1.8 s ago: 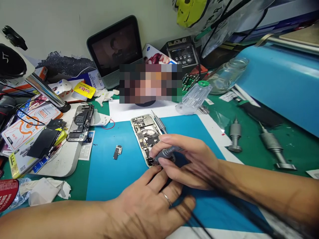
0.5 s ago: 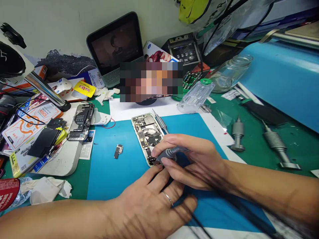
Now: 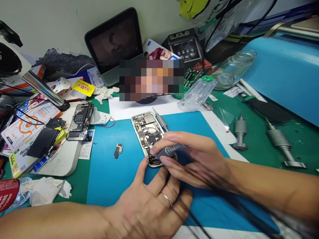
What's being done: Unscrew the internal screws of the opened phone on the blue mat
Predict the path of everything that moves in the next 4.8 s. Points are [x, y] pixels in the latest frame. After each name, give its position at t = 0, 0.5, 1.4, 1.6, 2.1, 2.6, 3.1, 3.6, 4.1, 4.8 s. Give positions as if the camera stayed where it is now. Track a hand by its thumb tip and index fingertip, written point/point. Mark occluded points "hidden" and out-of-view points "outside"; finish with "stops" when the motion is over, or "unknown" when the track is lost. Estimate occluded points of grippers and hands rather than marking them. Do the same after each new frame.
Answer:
silver precision screwdriver: [168, 151] [168, 150] [175, 145] [175, 144] [175, 144] [173, 143] [169, 143] [169, 143] [172, 142] [175, 140]
right hand: [165, 157]/[165, 135] [165, 157]/[164, 133] [168, 151]/[173, 125] [166, 150]/[173, 124] [165, 151]/[171, 126] [165, 150]/[169, 124] [161, 152]/[161, 127] [162, 153]/[160, 129] [163, 152]/[162, 128] [164, 149]/[162, 127]

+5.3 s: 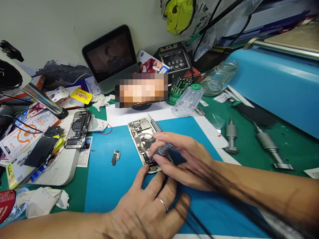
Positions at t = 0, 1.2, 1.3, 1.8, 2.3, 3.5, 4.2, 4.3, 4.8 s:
silver precision screwdriver: [163, 150] [173, 132] [173, 124] stops
slim dark gray screwdriver: [156, 127] [156, 127] [156, 127] [158, 129] [159, 131] [185, 122] [172, 158] [173, 157] [181, 145]
left hand: [177, 220]/[189, 193] outside/[187, 196] outside/[189, 198] outside/[189, 198] outside/[188, 198] outside/[189, 197] outside/[189, 195] outside/[189, 195] outside/[187, 197]
right hand: [159, 156]/[152, 136] [182, 130]/[167, 135] [180, 130]/[165, 133] [167, 140]/[162, 135] [167, 143]/[171, 144] [174, 129]/[180, 103] [163, 162]/[163, 155] [161, 161]/[160, 156] [166, 154]/[172, 136]

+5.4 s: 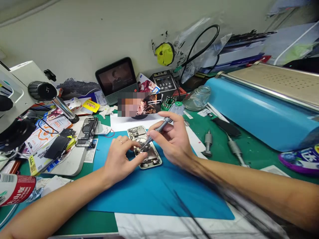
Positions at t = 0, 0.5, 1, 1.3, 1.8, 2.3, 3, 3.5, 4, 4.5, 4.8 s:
slim dark gray screwdriver: [155, 133] [164, 137] [163, 137] [162, 138] [162, 139] [161, 138] [160, 138] [160, 144] [156, 146] [153, 147] [152, 148]
left hand: [147, 153]/[141, 149] [147, 156]/[147, 157] [147, 157]/[147, 158] [148, 156]/[147, 157] [148, 157]/[146, 158] [148, 156]/[145, 158] [150, 159]/[147, 154] [159, 184]/[157, 172] [162, 183]/[150, 163] [160, 182]/[149, 164] [159, 182]/[150, 165]
right hand: [153, 133]/[160, 115] [157, 145]/[165, 124] [156, 144]/[164, 124] [156, 145]/[165, 125] [156, 146]/[165, 126] [156, 147]/[162, 124] [157, 145]/[160, 122] [159, 151]/[160, 129] [157, 152]/[152, 133] [155, 153]/[149, 136] [154, 154]/[146, 141]

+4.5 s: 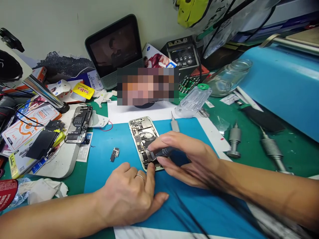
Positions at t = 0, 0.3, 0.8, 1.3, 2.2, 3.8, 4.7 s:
slim dark gray screwdriver: [163, 153] [163, 156] [162, 159] [159, 159] [158, 160] [161, 156] hidden
right hand: [163, 157]/[161, 140] [164, 160]/[157, 148] [173, 169]/[155, 159] [164, 164]/[151, 154] [165, 162]/[151, 157] [161, 161]/[152, 150] unknown

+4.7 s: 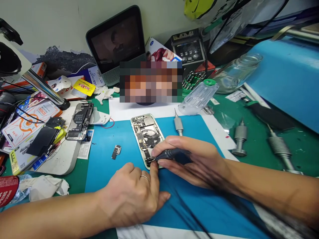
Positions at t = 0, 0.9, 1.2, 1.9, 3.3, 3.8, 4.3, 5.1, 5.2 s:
slim dark gray screwdriver: hidden [172, 152] [170, 149] [174, 148] [184, 150] [184, 150] [186, 142] stops
left hand: [170, 193]/[156, 167] [170, 189]/[151, 163] [168, 189]/[151, 162] [171, 188]/[151, 160] [151, 161]/[151, 160] [150, 158]/[152, 157] [150, 154]/[151, 154] stops

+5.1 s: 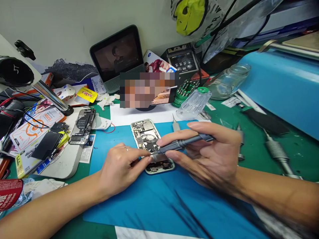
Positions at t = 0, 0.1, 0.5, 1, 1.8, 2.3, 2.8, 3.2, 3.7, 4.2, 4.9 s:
right hand: [168, 153]/[194, 126] [169, 153]/[193, 126] [168, 153]/[191, 126] [166, 153]/[188, 126] [167, 151]/[189, 123] [166, 153]/[189, 125] [166, 155]/[187, 126] [165, 154]/[186, 126] [165, 154]/[185, 126] [166, 152]/[185, 125] [167, 153]/[183, 123]

